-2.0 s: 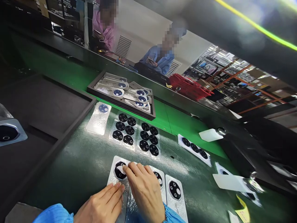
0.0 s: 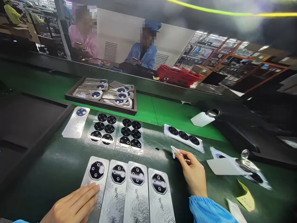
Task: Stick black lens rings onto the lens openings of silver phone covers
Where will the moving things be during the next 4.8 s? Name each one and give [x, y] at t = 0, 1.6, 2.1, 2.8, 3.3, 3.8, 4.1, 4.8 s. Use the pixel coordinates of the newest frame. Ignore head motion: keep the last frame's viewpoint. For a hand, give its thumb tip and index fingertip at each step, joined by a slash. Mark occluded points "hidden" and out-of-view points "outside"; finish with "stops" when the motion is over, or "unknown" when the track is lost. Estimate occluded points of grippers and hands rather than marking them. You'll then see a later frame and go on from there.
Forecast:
small black sticky wad: [157, 149] hidden hidden [164, 186] [161, 186] [161, 186] [163, 186] [164, 186]
right hand: [177, 152]/[176, 152] [179, 216]/[168, 210] unknown

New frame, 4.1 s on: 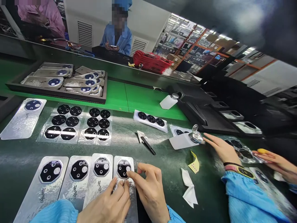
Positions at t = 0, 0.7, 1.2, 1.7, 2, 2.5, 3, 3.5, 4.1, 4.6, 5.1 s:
small black sticky wad: [127, 173] [128, 173] [125, 172] [120, 167] [120, 166] [120, 167] [120, 167] [142, 166] [106, 176] [100, 173] [97, 172]
left hand: [127, 203]/[129, 191] [128, 204]/[129, 191] [128, 203]/[128, 192] [128, 202]/[128, 192] [128, 202]/[128, 194] [127, 200]/[127, 194] [127, 200]/[126, 195] [127, 202]/[126, 193] [92, 201]/[101, 188] [92, 200]/[100, 189] [92, 197]/[99, 191]
right hand: [136, 173]/[127, 173] [137, 172]/[128, 172] [137, 171]/[128, 172] [131, 167]/[122, 168] [131, 166]/[123, 167] [132, 167]/[123, 168] [131, 167]/[122, 168] [145, 167]/[141, 173] [109, 178]/[105, 178] [109, 171]/[101, 172] [107, 171]/[101, 171]

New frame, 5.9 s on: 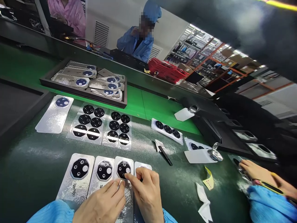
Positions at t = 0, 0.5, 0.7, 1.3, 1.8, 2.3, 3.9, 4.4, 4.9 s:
small black sticky wad: [125, 175] [125, 174] [125, 174] [122, 168] [124, 170] [123, 169] hidden [105, 177] [106, 175]
right hand: [135, 177]/[128, 174] [135, 176]/[127, 174] [135, 174]/[128, 174] [131, 168]/[123, 168] stops

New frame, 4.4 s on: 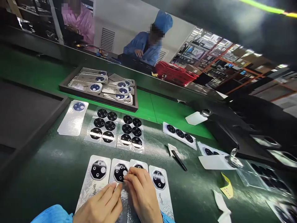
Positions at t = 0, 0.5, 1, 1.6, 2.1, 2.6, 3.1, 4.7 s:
small black sticky wad: [124, 179] [124, 177] [125, 177] [122, 177] [122, 171] [118, 171] [117, 171] hidden
left hand: [115, 206]/[122, 195] [118, 205]/[122, 196] [116, 204]/[121, 197] [115, 203]/[121, 197] [116, 202]/[121, 197] stops
right hand: [130, 179]/[125, 180] [132, 178]/[124, 177] [133, 177]/[125, 177] [133, 178]/[125, 177] [132, 171]/[125, 172] [129, 171]/[120, 171] [128, 171]/[120, 171] unknown

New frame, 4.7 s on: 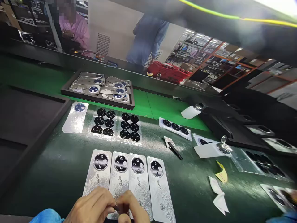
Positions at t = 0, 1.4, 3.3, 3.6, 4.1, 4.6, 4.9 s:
small black sticky wad: hidden [119, 164] [106, 174] [102, 166] [98, 165] stops

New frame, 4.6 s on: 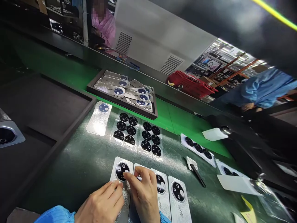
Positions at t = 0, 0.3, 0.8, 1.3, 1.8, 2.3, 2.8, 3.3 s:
small black sticky wad: [123, 175] [124, 174] [124, 175] [122, 169] [122, 169] [124, 168] [130, 168] [178, 156]
left hand: [119, 199]/[124, 194] [120, 199]/[124, 193] [119, 198]/[124, 193] [119, 197]/[123, 194] [120, 198]/[123, 195] [120, 199]/[123, 195] [120, 197]/[123, 195] [125, 202]/[127, 195]
right hand: [134, 176]/[126, 174] [136, 177]/[127, 175] [136, 175]/[127, 175] [130, 169]/[123, 169] [131, 169]/[123, 168] [131, 169]/[123, 168] [139, 166]/[133, 168] [182, 156]/[178, 157]

